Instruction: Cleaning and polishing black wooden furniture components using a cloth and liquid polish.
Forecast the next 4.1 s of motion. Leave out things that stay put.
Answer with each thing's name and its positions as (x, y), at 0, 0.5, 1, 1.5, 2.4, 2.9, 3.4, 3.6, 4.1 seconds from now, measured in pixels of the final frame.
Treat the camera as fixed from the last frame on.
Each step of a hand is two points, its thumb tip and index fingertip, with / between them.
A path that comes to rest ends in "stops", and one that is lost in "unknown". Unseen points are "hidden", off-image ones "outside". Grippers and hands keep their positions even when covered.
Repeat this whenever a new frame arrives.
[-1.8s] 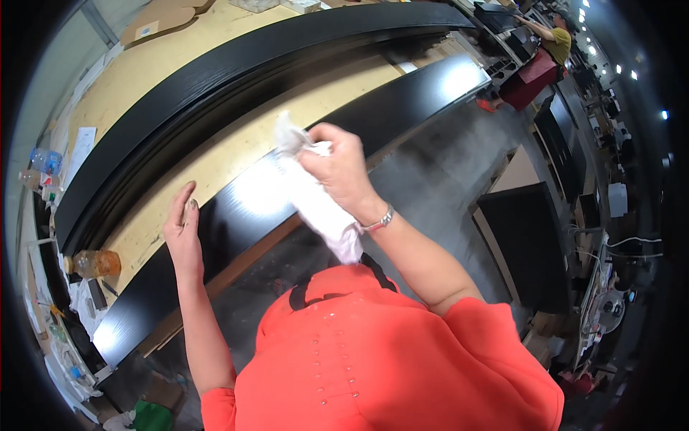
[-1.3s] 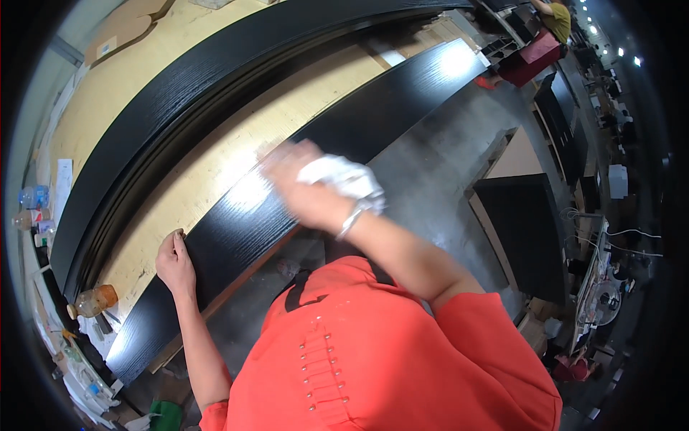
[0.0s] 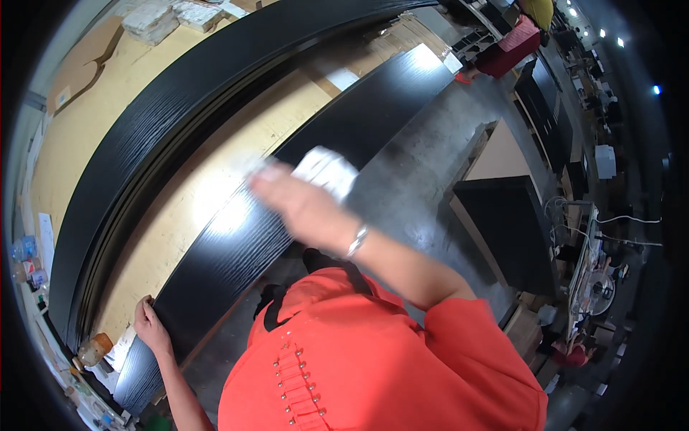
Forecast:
white cloth: (318, 175) (311, 205) (268, 230) (426, 82) (403, 121) (271, 236) (221, 270) (161, 341) (132, 366)
left hand: (143, 302)/(147, 298) (140, 306)/(146, 302) (140, 303)/(146, 300) (140, 307)/(146, 303) (139, 307)/(145, 304) (142, 300)/(147, 296) (166, 300)/(164, 293) (167, 337)/(162, 329) (121, 373)/(117, 348)
right hand: (283, 200)/(259, 187) (287, 241)/(267, 231) (252, 269)/(225, 264) (430, 70)/(424, 52) (401, 132)/(392, 115) (282, 273)/(262, 270) (218, 249)/(211, 237) (160, 335)/(155, 329) (121, 345)/(119, 341)

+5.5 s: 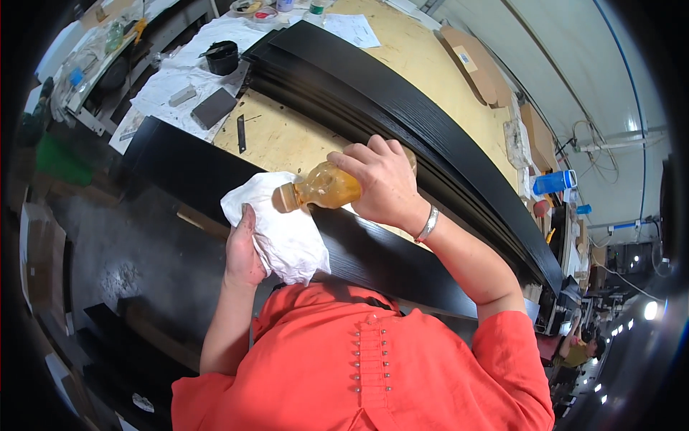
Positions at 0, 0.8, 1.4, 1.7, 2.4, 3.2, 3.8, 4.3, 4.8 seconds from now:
white cloth: (278, 224) (264, 223) (141, 176) (187, 186) (168, 183) (197, 177) (405, 275) (487, 304) (499, 297)
plastic bottle of amber polish: (336, 183) (321, 161) (322, 134) stops
left hand: (248, 203)/(269, 190) (223, 202)/(256, 191) (147, 184)/(137, 163) (192, 199)/(192, 169) (189, 190)/(185, 165) (228, 187)/(226, 158) (415, 299)/(437, 277) (484, 328)/(501, 319) (491, 316)/(507, 313)
right hand: (357, 188)/(333, 161) (339, 176)/(331, 140) (339, 173)/(353, 139) (388, 239)/(386, 230) (387, 231)/(388, 233) (383, 225)/(383, 232) (484, 267)/(481, 260) (513, 325)/(515, 321) (505, 335)/(510, 332)

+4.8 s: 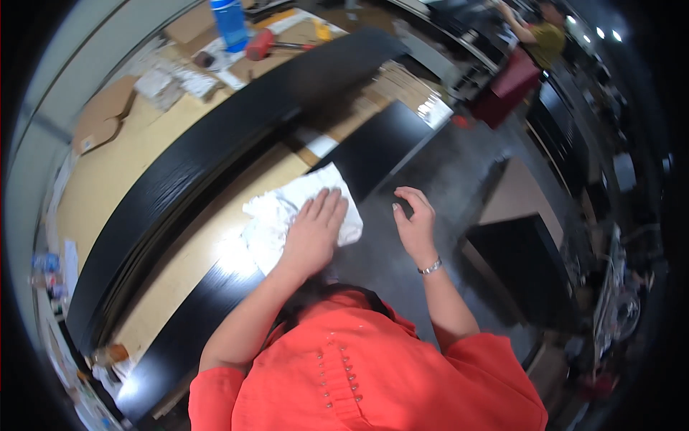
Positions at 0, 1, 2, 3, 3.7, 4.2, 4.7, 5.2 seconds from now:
white cloth: (295, 215) (204, 393) (142, 301) (153, 380) (149, 384) (156, 374) (131, 414) (147, 391)
long black wooden panel: (248, 264) (233, 306) (188, 197) (156, 179) stops
left hand: (329, 233)/(343, 200) (181, 389)/(179, 384) (115, 287)/(119, 282) (166, 373)/(151, 369) (161, 371)/(140, 363) (166, 377)/(150, 362) (127, 408)/(127, 409) (153, 387)/(143, 376)
right hand: (398, 207)/(399, 195) (268, 328)/(228, 310) (214, 185)/(177, 162) (239, 271)/(239, 254) (251, 252)/(249, 239) (199, 315)/(185, 301) stops

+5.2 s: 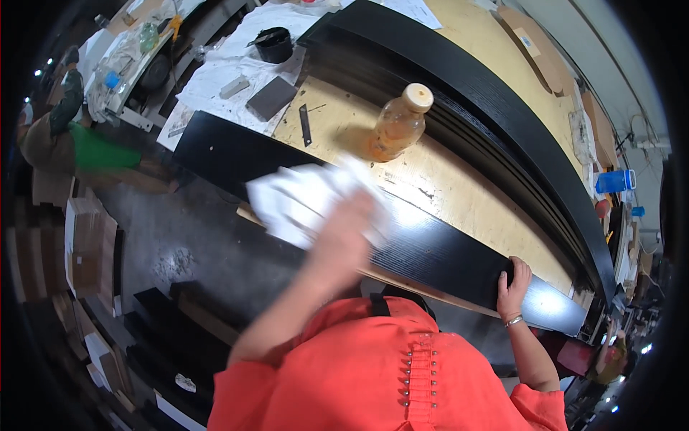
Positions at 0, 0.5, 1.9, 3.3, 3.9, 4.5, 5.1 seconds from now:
white cloth: (318, 205) (233, 195) (471, 264) (508, 300) (546, 301) (570, 316) (577, 325)
left hand: (350, 224)/(357, 199) (249, 212)/(230, 190) (467, 307)/(490, 297) (497, 305)/(513, 298) (531, 316)/(543, 318) (569, 315)/(573, 320) (575, 324)/(581, 321)
right hand: (503, 275)/(512, 259) (503, 273)/(511, 258) (509, 273)/(522, 264) (552, 304)/(559, 299) (547, 328)/(551, 323) (555, 347)/(558, 345) (582, 308)/(582, 302)

